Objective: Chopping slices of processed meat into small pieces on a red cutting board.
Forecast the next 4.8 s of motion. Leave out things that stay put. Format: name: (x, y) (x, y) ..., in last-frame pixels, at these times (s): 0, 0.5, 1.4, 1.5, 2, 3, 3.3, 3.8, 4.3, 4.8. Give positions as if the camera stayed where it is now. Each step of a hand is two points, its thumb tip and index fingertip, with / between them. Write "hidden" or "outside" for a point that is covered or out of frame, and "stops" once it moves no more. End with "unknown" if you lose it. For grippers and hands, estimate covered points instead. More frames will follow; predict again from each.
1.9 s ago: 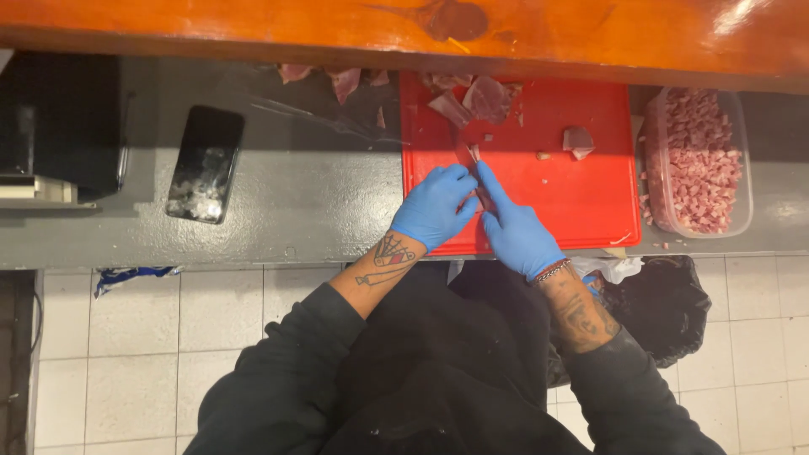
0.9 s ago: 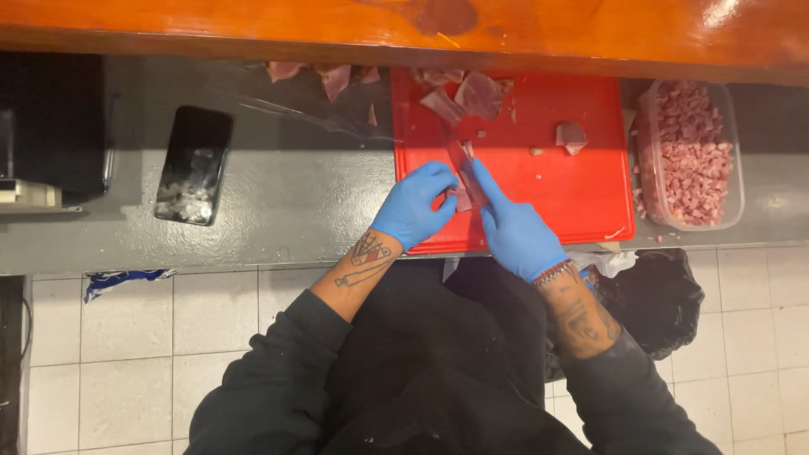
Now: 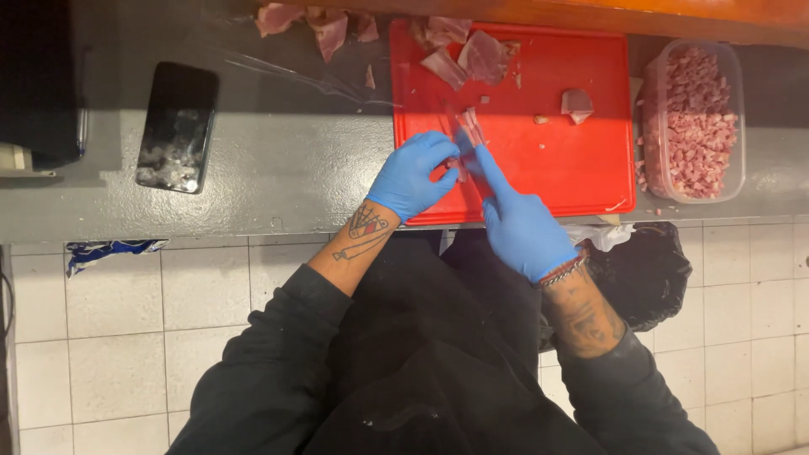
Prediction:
steel kitchen knife: (469, 157) (461, 162) (554, 195) (552, 196) (543, 202) (528, 190) (522, 169) (501, 140) (499, 162) (507, 146)
handful of pink meat pieces: (463, 157) (467, 142) (466, 154) (471, 154) (472, 156) (474, 159) (476, 161) stops
left hand: (453, 170)/(456, 160) (461, 178)/(464, 161) (463, 160)/(472, 127) (467, 169)/(474, 134) (498, 186)/(491, 173) (475, 183)/(484, 136) (481, 187)/(485, 136) (478, 179)/(478, 155) (480, 180)/(478, 150) (478, 187)/(476, 150)
right hand: (489, 206)/(479, 152) (481, 211)/(482, 150) (562, 252)/(568, 196) (556, 253)/(562, 198) (544, 255)/(552, 206) (530, 246)/(537, 195) (532, 220)/(533, 171) (496, 204)/(502, 155) (513, 209)/(508, 164) (514, 200)/(516, 151)

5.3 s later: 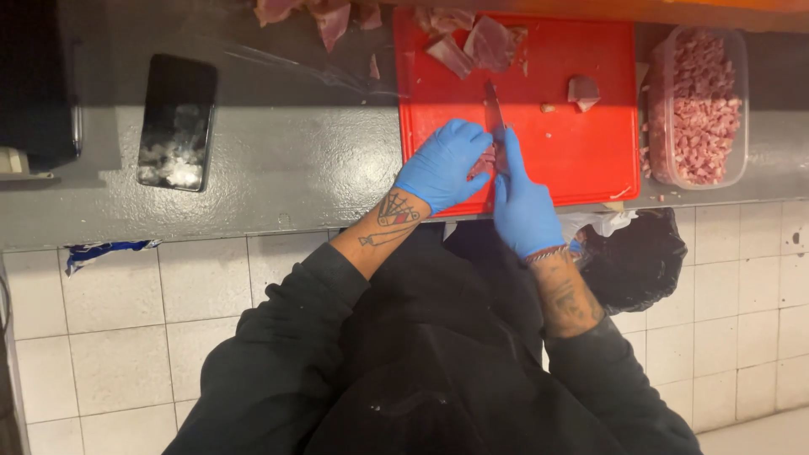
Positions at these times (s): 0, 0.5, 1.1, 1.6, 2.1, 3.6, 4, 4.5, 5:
steel kitchen knife: (497, 128) (494, 160) (494, 160) (488, 135) (483, 154) (482, 152) (475, 151) (475, 160) (469, 144)
handful of pink meat pieces: (487, 158) (490, 156) (486, 158) (476, 168) (494, 139) (490, 139) (493, 140) (484, 145) (492, 144)
left hand: (484, 183)/(484, 152) (483, 177)/(482, 160) (480, 182)/(484, 155) (479, 184)/(482, 157) (474, 176)/(478, 164) (475, 171)/(473, 156) (475, 179)/(471, 172) (464, 174)/(463, 165) (467, 178)/(469, 161)
right hand: (497, 186)/(504, 138) (515, 213)/(507, 162) (513, 209)/(505, 159) (501, 185)/(499, 137) (503, 219)/(496, 163) (503, 214)/(497, 161) (482, 215)/(486, 160) (494, 219)/(489, 167) (480, 201)/(482, 148)

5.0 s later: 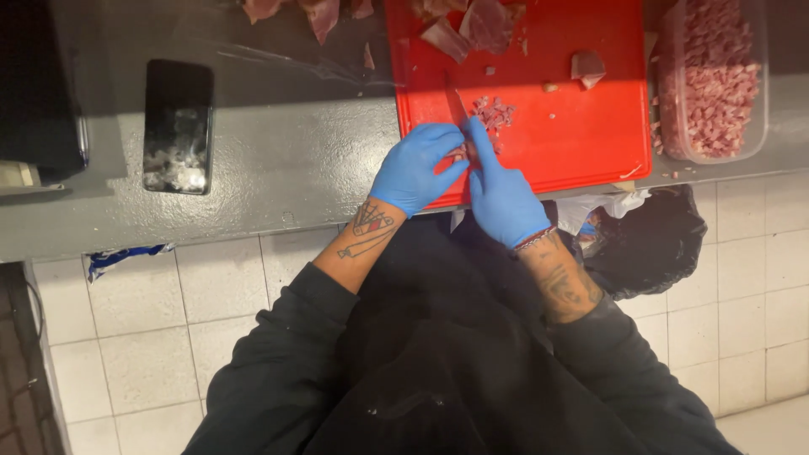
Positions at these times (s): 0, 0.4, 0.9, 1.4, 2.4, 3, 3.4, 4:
steel kitchen knife: (463, 121) (468, 140) (466, 130) (460, 122) (587, 119) (720, 194) (691, 264) (670, 266)
handful of pink meat pieces: (487, 120) (483, 124) (484, 117) (492, 120) hidden (507, 80) hidden hidden
left hand: (463, 158)/(463, 139) (451, 156)/(454, 146) (450, 159)/(450, 147) (449, 160)/(449, 152) (491, 156)/(502, 127) (520, 71)/(512, 82) (704, 66)/(678, 61) (676, 115)/(697, 82)
right hand: (478, 180)/(476, 125) (490, 204)/(482, 149) (487, 197)/(481, 139) (476, 176)/(470, 121) (581, 168)/(593, 119) (697, 236)/(728, 183) (677, 295)/(698, 257) (659, 296)/(673, 258)

